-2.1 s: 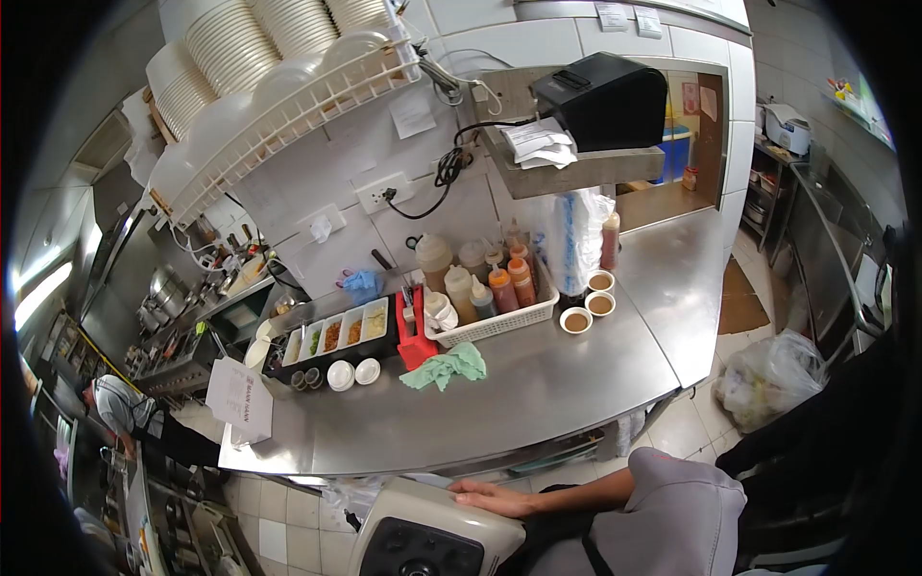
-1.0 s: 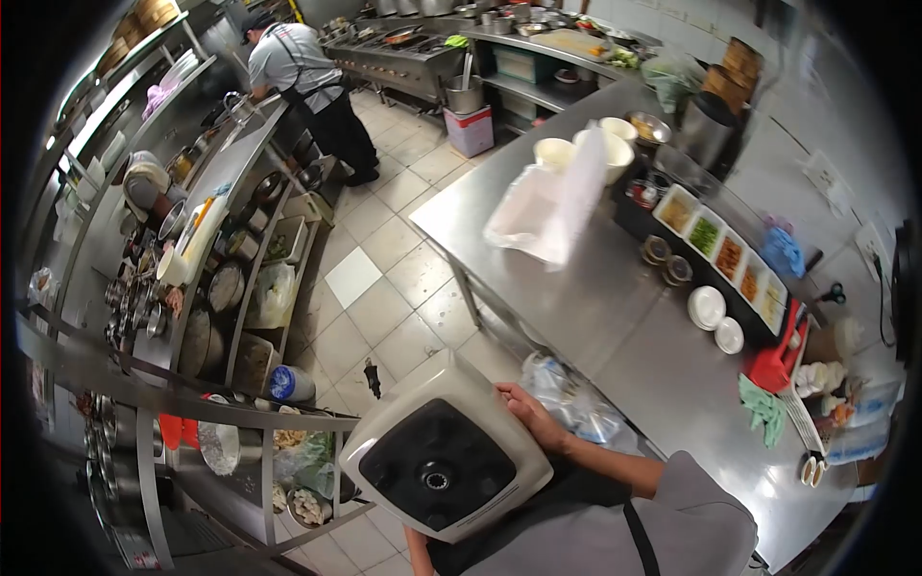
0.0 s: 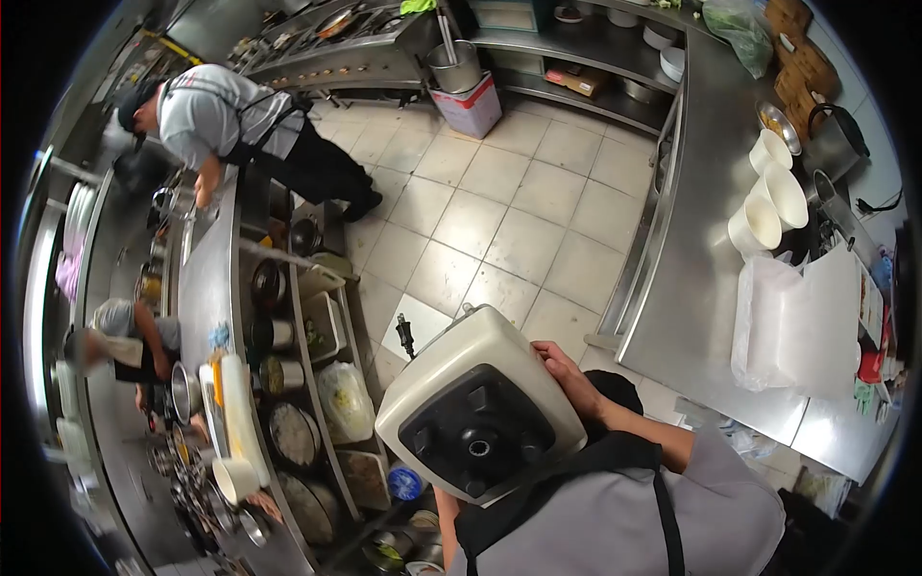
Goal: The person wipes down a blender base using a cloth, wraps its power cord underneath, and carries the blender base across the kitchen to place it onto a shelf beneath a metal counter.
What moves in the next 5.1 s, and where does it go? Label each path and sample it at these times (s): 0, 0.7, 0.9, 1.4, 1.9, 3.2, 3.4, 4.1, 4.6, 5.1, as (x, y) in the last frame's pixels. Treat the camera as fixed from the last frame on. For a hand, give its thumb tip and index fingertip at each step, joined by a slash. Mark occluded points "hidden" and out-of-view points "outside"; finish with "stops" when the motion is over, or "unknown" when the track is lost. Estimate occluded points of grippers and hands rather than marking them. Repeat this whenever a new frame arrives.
white blender base with black top: (478, 412) (464, 186) (493, 143) (537, 77) (570, 86) (619, 114) (620, 112) (619, 116) (628, 117) (627, 119)
right hand: (544, 359)/(528, 348) (525, 158)/(524, 168) (553, 121)/(549, 132) (585, 67)/(582, 78) (607, 87)/(604, 95) (644, 118)/(636, 116) (645, 114)/(635, 113) (652, 115)/(655, 121) (663, 118)/(676, 130) (673, 123)/(687, 119)

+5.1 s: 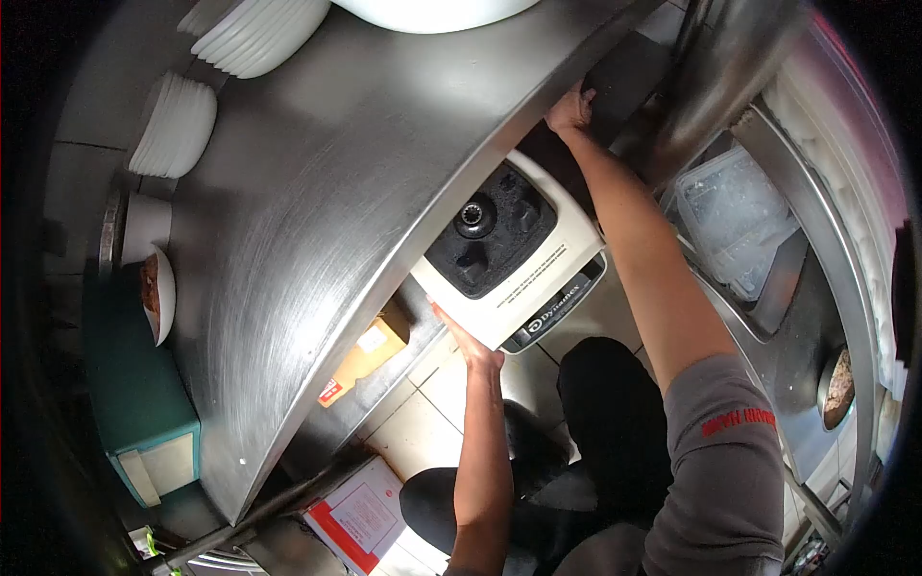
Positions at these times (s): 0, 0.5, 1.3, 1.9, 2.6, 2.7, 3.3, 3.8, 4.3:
white blender base with black top: (504, 252) (510, 254) (540, 173) (569, 120) (608, 88) (616, 78) (637, 69) (647, 56) (634, 55)
left hand: (428, 305)/(454, 287) (430, 310)/(458, 289) (447, 169)/(456, 181) (466, 126)/(468, 124) (518, 127)/(507, 117) (522, 141)/(506, 129) (535, 312)/(505, 272) (531, 325)/(499, 288) (545, 334)/(512, 292)
right hand: (533, 108)/(542, 67) (540, 112)/(559, 105) (615, 200)/(585, 194) (604, 160)/(606, 164) (592, 115)/(649, 129) (590, 106)/(637, 127) (578, 88)/(639, 95) (573, 72)/(620, 74) (538, 75)/(560, 45)

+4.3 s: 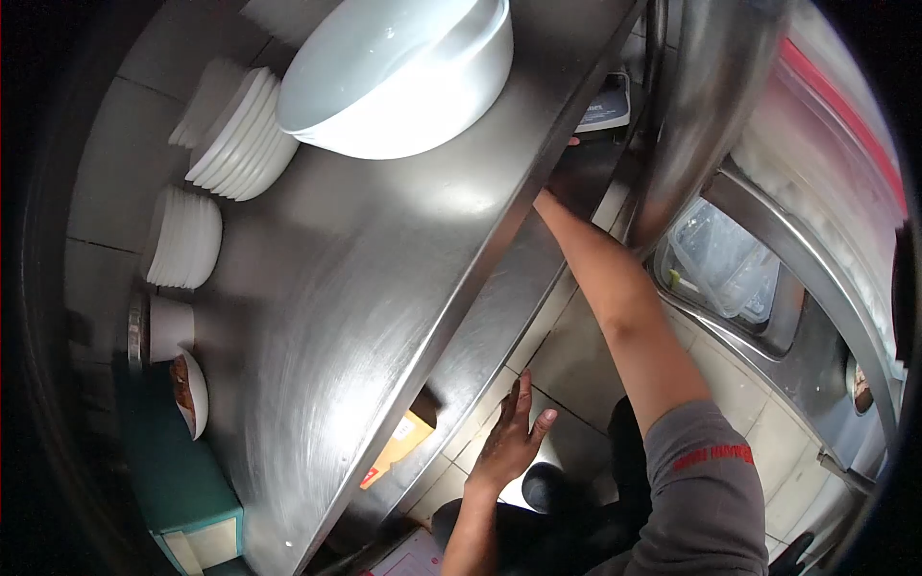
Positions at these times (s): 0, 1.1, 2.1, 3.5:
left hand: (557, 412)/(523, 374) outside unknown
right hand: (518, 146)/(533, 111) outside/(763, 541) unknown

